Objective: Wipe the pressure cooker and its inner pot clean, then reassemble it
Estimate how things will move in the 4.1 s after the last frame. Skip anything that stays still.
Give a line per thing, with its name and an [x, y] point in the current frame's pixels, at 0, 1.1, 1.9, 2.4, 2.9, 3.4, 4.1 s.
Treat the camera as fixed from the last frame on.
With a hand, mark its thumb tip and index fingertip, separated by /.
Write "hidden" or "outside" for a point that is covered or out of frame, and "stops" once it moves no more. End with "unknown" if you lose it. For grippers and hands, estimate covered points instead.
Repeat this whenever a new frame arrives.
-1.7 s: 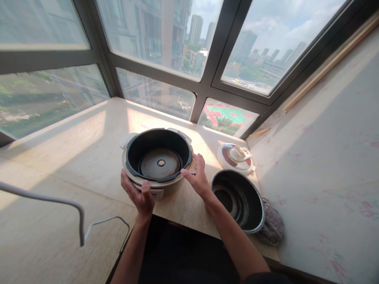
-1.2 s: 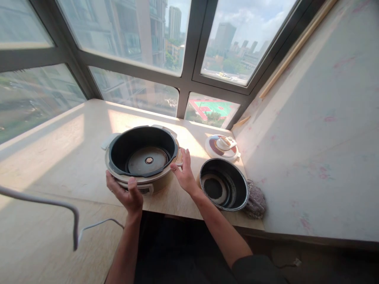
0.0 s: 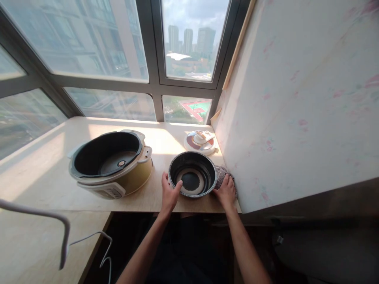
gray mottled cloth: [224, 180] [237, 176] [181, 173] [179, 187] [197, 189] [186, 171] [194, 194]
left hand: [180, 180]/[166, 171] [171, 179]/[166, 166] [159, 175]/[169, 168] [160, 178]/[171, 171] [170, 179]/[169, 171] [170, 178]/[170, 171] [166, 177]/[166, 171]
right hand: [211, 186]/[227, 175] [234, 180]/[237, 170] [180, 177]/[179, 166] [185, 197]/[174, 186] [206, 187]/[195, 185] [197, 175]/[185, 164] [206, 197]/[191, 192]

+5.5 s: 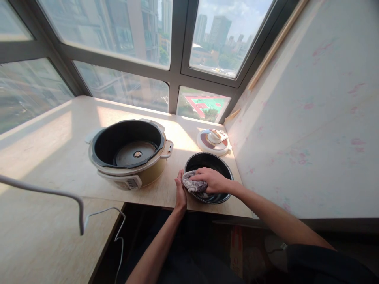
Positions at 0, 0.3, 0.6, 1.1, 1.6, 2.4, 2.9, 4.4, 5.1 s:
gray mottled cloth: [194, 183] [210, 189] [212, 185] [197, 172] [210, 191] [198, 181] [205, 186] [219, 188] [199, 165]
left hand: [174, 178]/[182, 170] [183, 176]/[179, 170] [191, 179]/[182, 166] [191, 179]/[187, 166] [190, 181]/[188, 166] [191, 182]/[190, 165] [191, 182]/[191, 166] [188, 179]/[186, 167] [187, 179]/[185, 167]
right hand: [203, 189]/[189, 181] [217, 192]/[203, 194] [221, 183]/[210, 180] [197, 172]/[196, 166] [212, 195]/[203, 195] [196, 180]/[191, 174] [209, 183]/[204, 177] [223, 183]/[212, 185] [190, 171]/[187, 170]

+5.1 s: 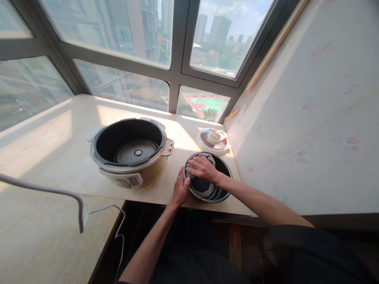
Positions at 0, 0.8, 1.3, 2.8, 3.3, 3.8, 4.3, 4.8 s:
gray mottled cloth: [200, 164] [199, 186] [203, 178] [244, 199] [220, 186] [233, 164] [231, 164] [231, 171]
left hand: [188, 177]/[185, 166] [187, 178]/[186, 166] [188, 178]/[186, 167] [215, 191]/[210, 196] [209, 173]/[203, 181] [195, 164]/[183, 172] [189, 159]/[190, 162] [212, 158]/[209, 158]
right hand: [190, 169]/[187, 169] [205, 187]/[196, 183] [208, 179]/[206, 170] [248, 199]/[247, 190] [220, 193]/[226, 177] [233, 160]/[232, 153] [232, 161]/[230, 153] [232, 166]/[233, 159]

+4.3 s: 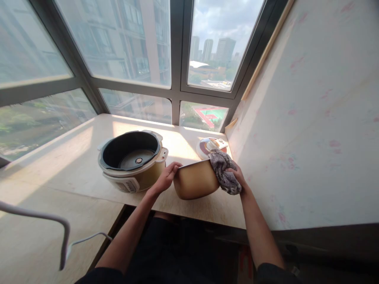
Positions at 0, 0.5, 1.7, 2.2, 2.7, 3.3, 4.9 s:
gold inner pot with black interior: [196, 180] [195, 181] [201, 179] [199, 188] [195, 190] [194, 189] [201, 183]
gray mottled cloth: [225, 172] [222, 178] [231, 173] [233, 184] [227, 193] [214, 197] hidden
left hand: [179, 166]/[182, 169] [201, 165]/[200, 165] [182, 164]/[182, 172] [186, 172]/[188, 176] [207, 178]/[206, 179] [191, 170]/[191, 179] [178, 174]/[177, 177]
right hand: [225, 168]/[224, 161] [223, 173]/[224, 166] [226, 165]/[223, 158] [234, 179]/[229, 174] [229, 190]/[230, 183] [216, 196]/[223, 183] unknown

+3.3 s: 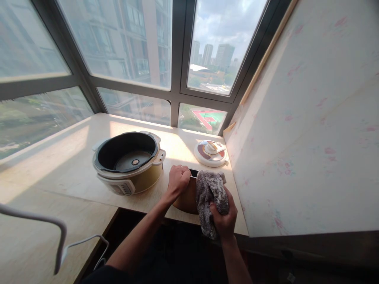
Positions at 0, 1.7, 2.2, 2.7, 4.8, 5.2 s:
gold inner pot with black interior: [191, 193] [198, 187] [196, 179] [201, 170] [193, 183] [201, 182]
left hand: [188, 174]/[188, 182] [175, 177]/[174, 180] [177, 169]/[175, 177] [181, 168]/[181, 176] [196, 201]/[193, 202] [203, 202]/[201, 203]

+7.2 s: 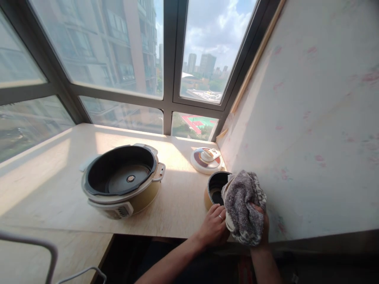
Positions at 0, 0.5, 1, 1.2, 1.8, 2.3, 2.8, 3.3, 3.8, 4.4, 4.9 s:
gold inner pot with black interior: [219, 193] [237, 197] stops
gray mottled cloth: [244, 207] [192, 199] [118, 188] [104, 180] [125, 146] [128, 165] [131, 174] [119, 186] [125, 175] [135, 184] [114, 181]
left hand: [229, 228]/[231, 222] [173, 215]/[171, 188] [128, 189]/[130, 181] [114, 176]/[116, 171] [124, 157]/[124, 144] [132, 170]/[135, 165] [145, 179]/[150, 177] [118, 194]/[129, 198] [126, 174]/[131, 175] [147, 180]/[150, 180] [123, 192]/[121, 200]

